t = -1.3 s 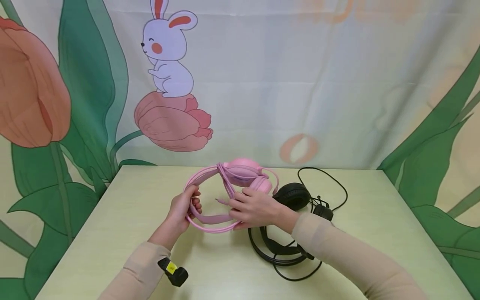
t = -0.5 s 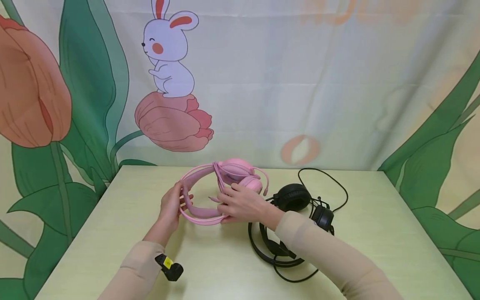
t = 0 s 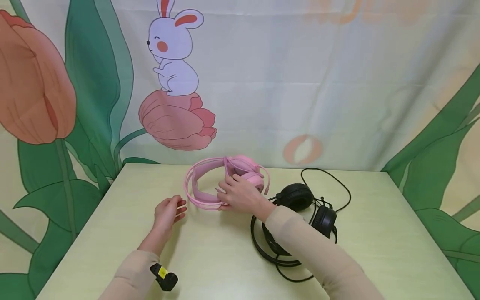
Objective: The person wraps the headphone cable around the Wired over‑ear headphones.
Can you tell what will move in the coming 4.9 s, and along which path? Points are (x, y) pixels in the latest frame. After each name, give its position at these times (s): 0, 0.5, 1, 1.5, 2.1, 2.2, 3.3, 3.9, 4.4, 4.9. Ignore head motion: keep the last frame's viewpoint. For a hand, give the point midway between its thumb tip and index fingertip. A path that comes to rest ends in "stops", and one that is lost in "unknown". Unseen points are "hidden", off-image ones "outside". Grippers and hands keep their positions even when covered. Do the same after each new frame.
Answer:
left hand: (183, 192) (194, 200) (196, 197) (199, 198) (200, 202) (201, 203) (214, 210) (222, 215) (229, 221) (235, 221)
right hand: (217, 195) (220, 191) (223, 189) (222, 191) (224, 192) (225, 192) (245, 201) (274, 200) (295, 206) (299, 207)

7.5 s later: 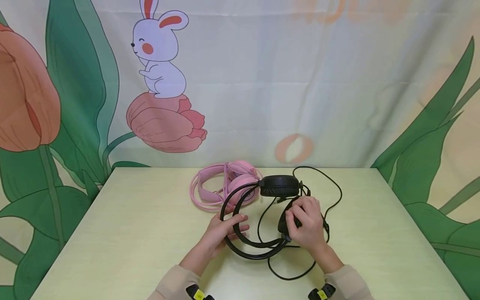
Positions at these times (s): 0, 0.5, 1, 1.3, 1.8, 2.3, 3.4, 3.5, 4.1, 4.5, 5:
black wired over-ear headphones: (267, 216) (262, 210) (258, 205) (255, 197) (251, 192) (249, 194) (248, 197) (247, 197) (244, 195) (241, 190) (238, 189)
left hand: (235, 205) (229, 201) (225, 194) (224, 191) (217, 183) (214, 190) (210, 196) (209, 197) (205, 195) (201, 192) (195, 191)
right hand: (280, 205) (280, 204) (278, 203) (273, 199) (268, 196) (266, 196) (266, 199) (265, 199) (265, 200) (265, 196) (298, 171)

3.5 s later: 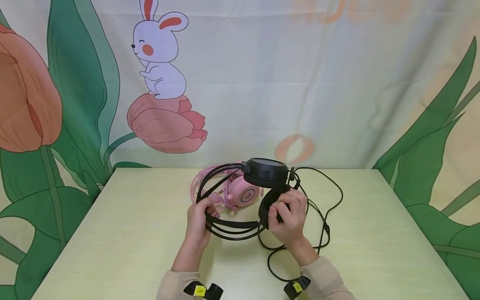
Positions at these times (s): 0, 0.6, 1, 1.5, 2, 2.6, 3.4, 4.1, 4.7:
black wired over-ear headphones: (247, 198) (243, 196) (241, 191) (238, 190) (241, 192) (243, 194) (240, 196) (234, 197) (227, 197)
left hand: (209, 198) (205, 196) (201, 193) (195, 192) (196, 190) (197, 191) (195, 193) (192, 194) (190, 193)
right hand: (265, 200) (264, 201) (265, 197) (298, 172) (274, 179) (273, 189) (296, 160) (302, 148) (280, 168)

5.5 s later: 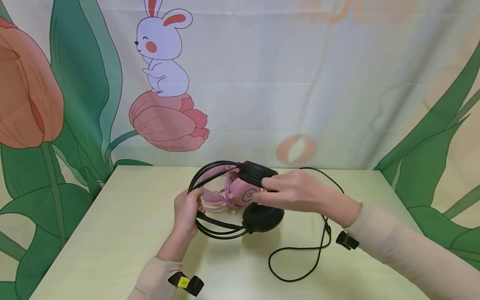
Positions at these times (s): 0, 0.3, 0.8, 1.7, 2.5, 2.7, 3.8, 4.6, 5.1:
black wired over-ear headphones: (236, 200) (241, 201) (243, 204) (251, 215) (251, 217) (252, 218) (256, 196) (243, 177) (234, 175)
left hand: (200, 190) (207, 189) (210, 191) (213, 198) (213, 200) (213, 200) (211, 188) (204, 180) (196, 183)
right hand: (252, 190) (246, 185) (243, 175) (251, 168) (270, 156) (270, 155) unknown

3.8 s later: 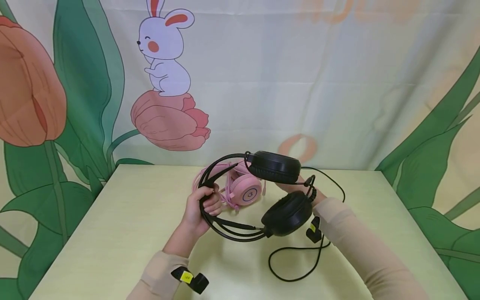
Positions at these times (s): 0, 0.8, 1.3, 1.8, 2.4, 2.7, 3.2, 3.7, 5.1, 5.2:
black wired over-ear headphones: (257, 196) (244, 177) (234, 175) (234, 175) (221, 171) (219, 172) (219, 173) (219, 173) (226, 176) (228, 177)
left hand: (212, 187) (204, 179) (196, 182) (195, 181) (184, 177) (182, 176) (182, 175) (184, 175) (193, 171) (195, 172)

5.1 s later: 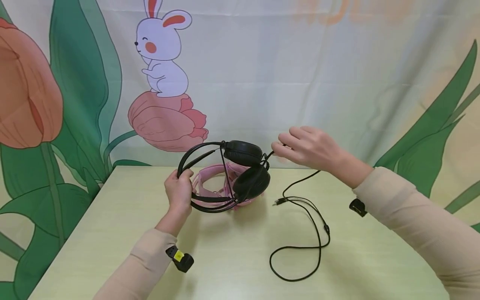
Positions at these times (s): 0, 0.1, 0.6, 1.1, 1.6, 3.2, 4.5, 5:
black wired over-ear headphones: (224, 176) (226, 177) (238, 184) (245, 194) (247, 198) (255, 208) (258, 196) (257, 185)
left hand: (192, 172) (194, 172) (204, 174) (212, 175) (215, 177) (214, 188) (213, 185) (211, 180)
right hand: (269, 145) (270, 146) (272, 148) (271, 147) (269, 145) (265, 165) unknown

